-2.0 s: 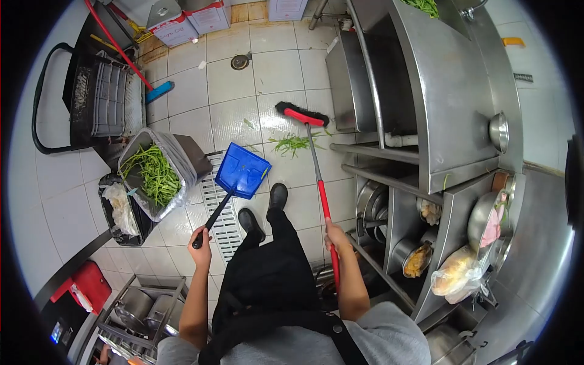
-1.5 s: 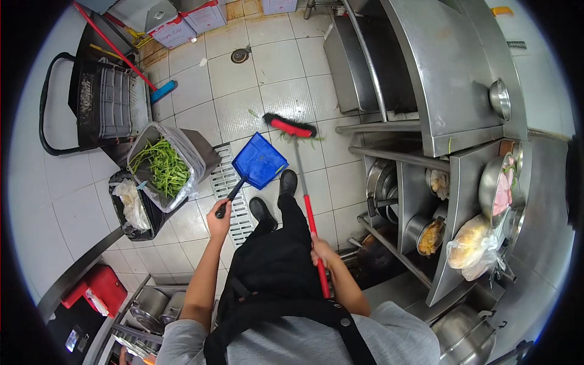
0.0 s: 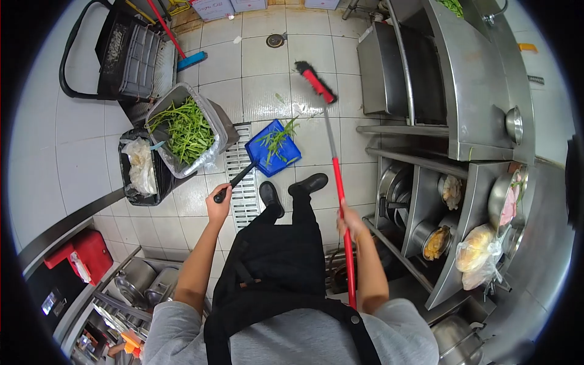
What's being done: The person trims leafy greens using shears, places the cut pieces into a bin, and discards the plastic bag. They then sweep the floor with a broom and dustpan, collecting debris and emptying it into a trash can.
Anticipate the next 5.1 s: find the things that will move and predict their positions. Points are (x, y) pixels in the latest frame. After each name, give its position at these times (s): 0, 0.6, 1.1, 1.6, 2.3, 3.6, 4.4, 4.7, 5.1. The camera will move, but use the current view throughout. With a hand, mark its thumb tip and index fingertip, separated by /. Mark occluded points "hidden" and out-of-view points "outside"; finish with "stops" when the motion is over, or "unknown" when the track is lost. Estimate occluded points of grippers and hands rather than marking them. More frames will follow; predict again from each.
red broom with black bristles: (336, 164) (308, 158) (294, 177) (320, 127) (358, 159) (320, 204) (295, 199) (304, 157) (296, 197)
blue dustpan with long black handle: (270, 151) (263, 143) (259, 150) (257, 156) (263, 165) (270, 167) (256, 165) (255, 168) (252, 169)
small pile of green vegetable scraps: (276, 141) (269, 132) (261, 141) (259, 146) (269, 155) (274, 158) (257, 155) (257, 157) (253, 162)
left hand: (232, 188)/(230, 185) (231, 184)/(231, 182) (238, 192)/(236, 191) (238, 202)/(236, 201) (240, 204)/(238, 201) (250, 204)/(247, 201) (235, 204)/(233, 202) (236, 210)/(235, 209) (234, 213)/(233, 211)
right hand: (343, 201)/(338, 217) (323, 195)/(323, 213) (333, 219)/(337, 238) (327, 139)/(329, 158) (361, 181)/(360, 197) (341, 243)/(339, 258) (330, 236)/(334, 253) (313, 176)/(319, 192) (330, 237)/(333, 255)

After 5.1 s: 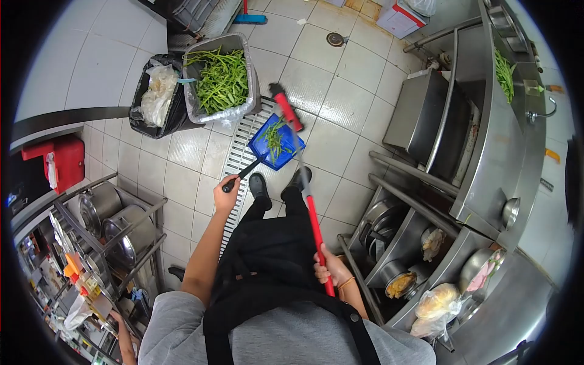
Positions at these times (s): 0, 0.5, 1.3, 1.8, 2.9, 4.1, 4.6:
red broom with black bristles: (308, 190) (299, 195) (324, 192) (356, 209) (334, 211) (293, 207) (331, 219)
blue dustpan with long black handle: (274, 145) (270, 152) (263, 150) (258, 157) (132, 159) (147, 122) (71, 226)
small pile of green vegetable scraps: (275, 140) (272, 147) (265, 145) (265, 146) (154, 164) hidden hidden
left hand: (238, 179)/(236, 177) (237, 180)/(235, 177) (219, 192)/(220, 189) (128, 221)/(135, 216) (253, 265)/(252, 260) (294, 256)/(296, 252) unknown
right hand: (324, 241)/(319, 258) (317, 239)/(313, 256) (337, 250)/(329, 267) (357, 232)/(346, 246) (331, 233)/(323, 246) (330, 295)/(314, 310) (342, 267)/(330, 283)

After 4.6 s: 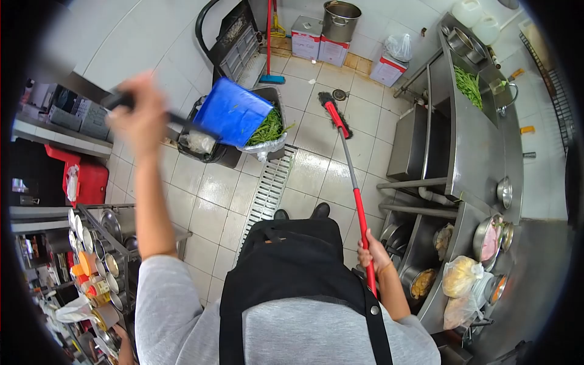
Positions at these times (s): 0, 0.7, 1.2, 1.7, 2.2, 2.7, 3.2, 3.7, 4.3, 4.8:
red broom with black bristles: (356, 189) (342, 178) (349, 183) (326, 200) (340, 182) (345, 197) (326, 189) (313, 195) (349, 187) (352, 188)
blue dustpan with long black handle: (226, 114) (243, 181) (258, 182) (271, 169) (271, 172) (278, 172) (258, 205) (177, 276) (130, 141) (252, 113)
left hand: (144, 98)/(150, 84) (170, 197)/(173, 207) (248, 190)/(245, 195) (264, 188)/(260, 190) (260, 197)/(256, 196) (256, 200)/(259, 194) (245, 217)/(248, 211) (130, 276)/(126, 268) (80, 245)/(87, 229) (372, 175)/(379, 167)
right hand: (370, 228)/(363, 245) (345, 192)/(349, 206) (364, 208)/(368, 222) (340, 222)/(347, 233) (347, 205)/(353, 216) (364, 227)/(369, 236) (330, 212)/(339, 214) (307, 206)/(315, 203) (358, 210)/(362, 209) (374, 219)/(376, 218)

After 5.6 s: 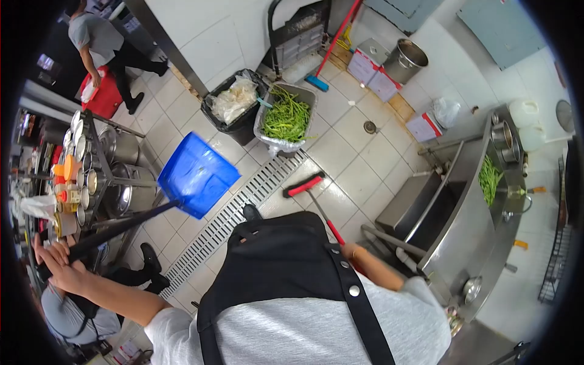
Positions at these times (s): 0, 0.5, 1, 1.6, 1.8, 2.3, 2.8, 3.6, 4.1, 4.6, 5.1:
red broom with black bristles: (327, 219) (323, 219) (384, 188) (308, 197) (290, 197) (184, 150) (145, 92) (146, 56) (133, 36) (145, 23) (148, 16)
blue dustpan with long black handle: (194, 180) (162, 211) (208, 203) (222, 179) (183, 181) (92, 133) (93, 91) (112, 36) outside outside outside
left hand: (40, 250)/(38, 231) (70, 230)/(72, 227) (106, 216)/(105, 222) (125, 192)/(129, 196) (113, 186)/(117, 190) (75, 121)/(77, 128) (76, 69)/(78, 76) (106, 57)/(104, 62) (119, 28)/(117, 32) (140, 16)/(139, 18) (162, 3)/(161, 5)
right hand: (339, 253)/(338, 248) (334, 236)/(335, 246) (385, 183)/(379, 188) (328, 253)/(325, 262) (294, 227)/(293, 237) (197, 160)/(198, 169) (154, 98)/(155, 103) (148, 61)/(152, 65) (131, 39)/(133, 44) (136, 30)/(138, 36) (137, 18)/(137, 24)

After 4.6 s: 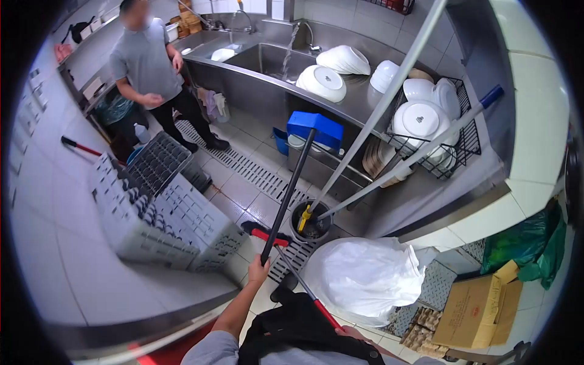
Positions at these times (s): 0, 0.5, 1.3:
red broom with black bristles: (304, 285) (293, 259) (289, 247)
blue dustpan with long black handle: (313, 135) (325, 122) (324, 133)
left hand: (270, 258)/(263, 260) (284, 199)/(277, 200) (323, 144)/(316, 146)
right hand: (333, 331)/(338, 336) (314, 300)/(315, 311) (304, 283)/(310, 291)

